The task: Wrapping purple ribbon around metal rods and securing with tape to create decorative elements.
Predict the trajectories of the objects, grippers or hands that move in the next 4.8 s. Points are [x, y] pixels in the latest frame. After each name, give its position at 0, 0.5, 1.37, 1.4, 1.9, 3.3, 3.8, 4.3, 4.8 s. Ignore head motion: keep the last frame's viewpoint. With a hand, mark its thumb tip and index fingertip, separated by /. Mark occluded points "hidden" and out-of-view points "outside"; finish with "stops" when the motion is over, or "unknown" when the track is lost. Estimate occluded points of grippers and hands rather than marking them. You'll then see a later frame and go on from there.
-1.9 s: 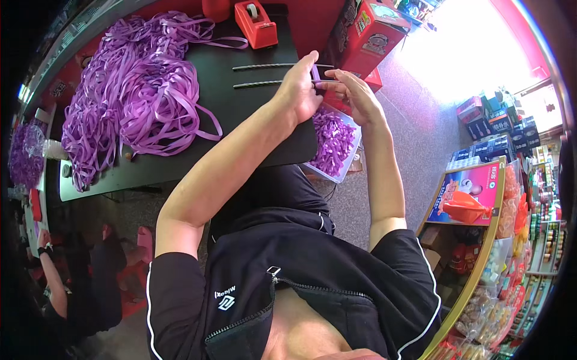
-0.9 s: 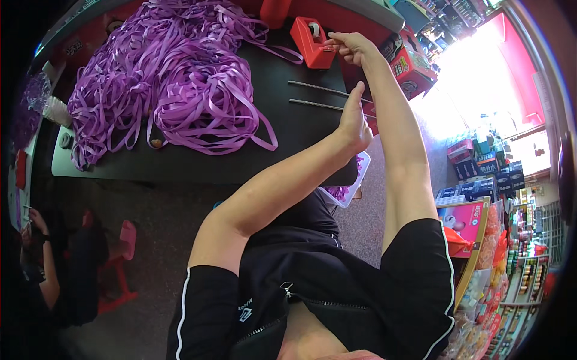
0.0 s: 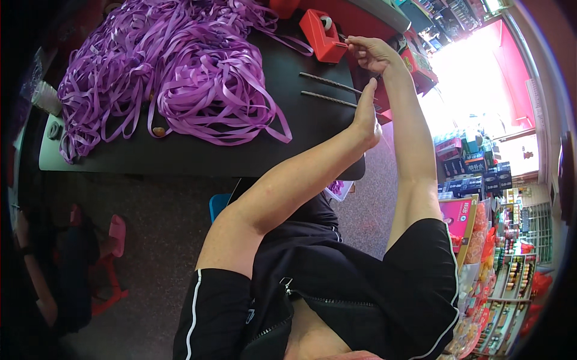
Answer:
purple ribbon: hidden hidden hidden hidden hidden [369, 112] [363, 102] [363, 105] [358, 102]
left hand: [370, 79]/[382, 83] [370, 78]/[385, 81] [368, 79]/[379, 83] [369, 79]/[379, 83] [367, 77]/[378, 83] [374, 96]/[372, 93] [366, 91]/[365, 86] [366, 91]/[367, 86] unknown
right hand: [350, 36]/[348, 41] [344, 45]/[342, 51] [338, 46]/[337, 49] [338, 46]/[337, 49] [337, 45]/[335, 49] [388, 102]/[376, 99] [367, 97]/[364, 100] [359, 100]/[361, 103] [369, 96]/[368, 105]

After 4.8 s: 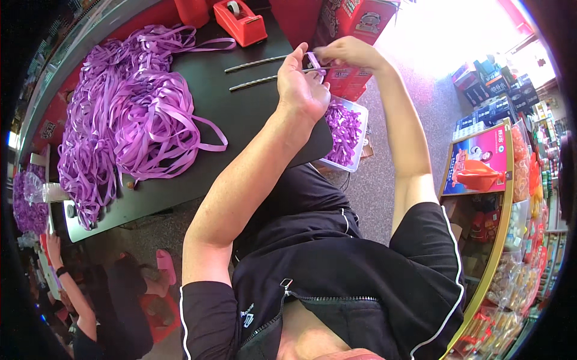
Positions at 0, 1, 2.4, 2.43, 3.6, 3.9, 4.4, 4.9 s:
right hand: [322, 51]/[331, 61] [325, 63]/[315, 63] [340, 51]/[323, 61] [341, 50]/[324, 61] [308, 65]/[302, 67] [309, 65]/[301, 66] [315, 62]/[326, 57] [316, 55]/[321, 55]

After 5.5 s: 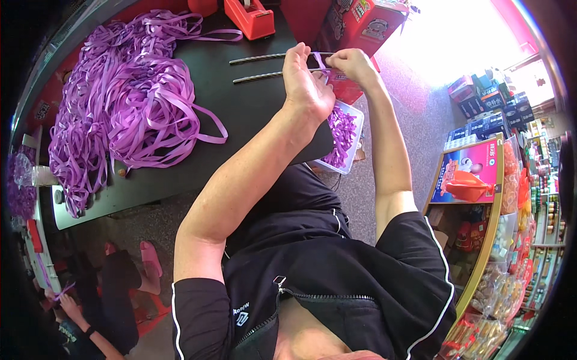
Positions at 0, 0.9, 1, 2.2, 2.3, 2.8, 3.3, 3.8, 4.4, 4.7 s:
purple ribbon: [320, 62] [319, 68] [319, 70] [325, 68] [326, 70] [338, 68] hidden hidden hidden hidden
left hand: [301, 45]/[313, 47] [324, 157]/[336, 145] [306, 155]/[317, 143] unknown
right hand: [331, 59]/[332, 61] [320, 47]/[315, 47] [317, 51]/[311, 50] [331, 72]/[331, 80] [335, 65]/[335, 73] [336, 61]/[330, 55] [366, 95]/[366, 92] [241, 44]/[232, 38] [141, 77]/[139, 74] [141, 78]/[140, 73]

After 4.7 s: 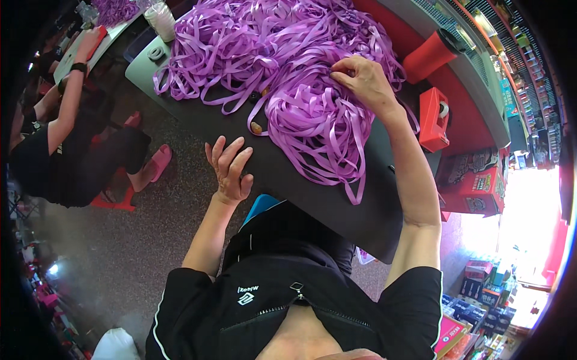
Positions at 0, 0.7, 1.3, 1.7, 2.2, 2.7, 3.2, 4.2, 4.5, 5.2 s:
purple ribbon: hidden [305, 228] [408, 282] [438, 207] [435, 204] [426, 196] [419, 197] [397, 195] stops
left hand: [251, 176]/[250, 148] [250, 174]/[244, 146] [300, 208]/[309, 192] [408, 224]/[416, 218] [441, 193]/[441, 188] [439, 190]/[440, 184] [434, 188]/[432, 183] [435, 186]/[433, 180] stops
right hand: [337, 75]/[338, 67] [324, 246]/[322, 236] [463, 243]/[459, 240] [448, 204]/[447, 198] [437, 202]/[436, 200] [427, 193]/[426, 189] [429, 196]/[429, 187] [365, 211]/[361, 208] [369, 208]/[365, 206] [360, 215]/[364, 213]

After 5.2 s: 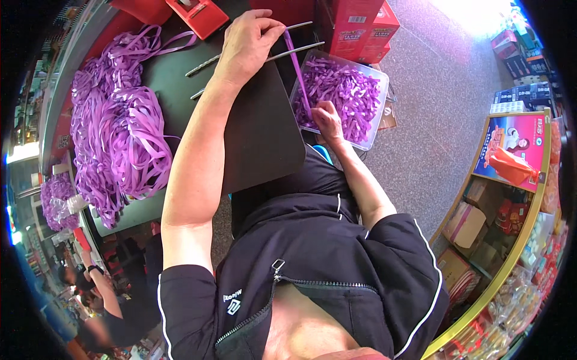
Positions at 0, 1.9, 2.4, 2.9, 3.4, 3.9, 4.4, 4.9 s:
purple ribbon: [298, 74] [311, 48] [302, 31] [324, 106] [288, 21] [294, 33] [304, 60] [309, 68]
left hand: [280, 28]/[278, 24] [285, 25]/[286, 23] [291, 26]/[289, 29] [288, 24]/[286, 22] [282, 30]/[286, 28] [275, 38]/[278, 30] [275, 37]/[283, 26] [276, 35]/[285, 24]
right hand: [312, 115]/[312, 110] [428, 114]/[390, 32] unknown

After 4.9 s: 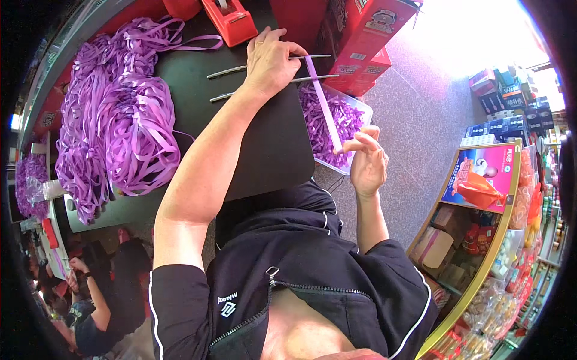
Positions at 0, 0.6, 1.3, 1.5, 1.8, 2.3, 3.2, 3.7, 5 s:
purple ribbon: [321, 94] [309, 52] [311, 72] [311, 71] [311, 69] [311, 69] [309, 74] [312, 70] hidden
left hand: [293, 59]/[303, 51] [294, 60]/[300, 53] [294, 58]/[302, 50] [291, 53]/[300, 44] [297, 52]/[302, 44] [295, 44]/[306, 50] [294, 44]/[319, 34] [292, 43]/[322, 41] [289, 44]/[320, 39]
right hand: [380, 153]/[352, 131] [350, 1]/outside [339, 96]/[324, 84] [346, 91]/[327, 81] [349, 71]/[327, 69] [349, 71]/[330, 70] outside/[245, 4] outside [255, 13]/[256, 18]

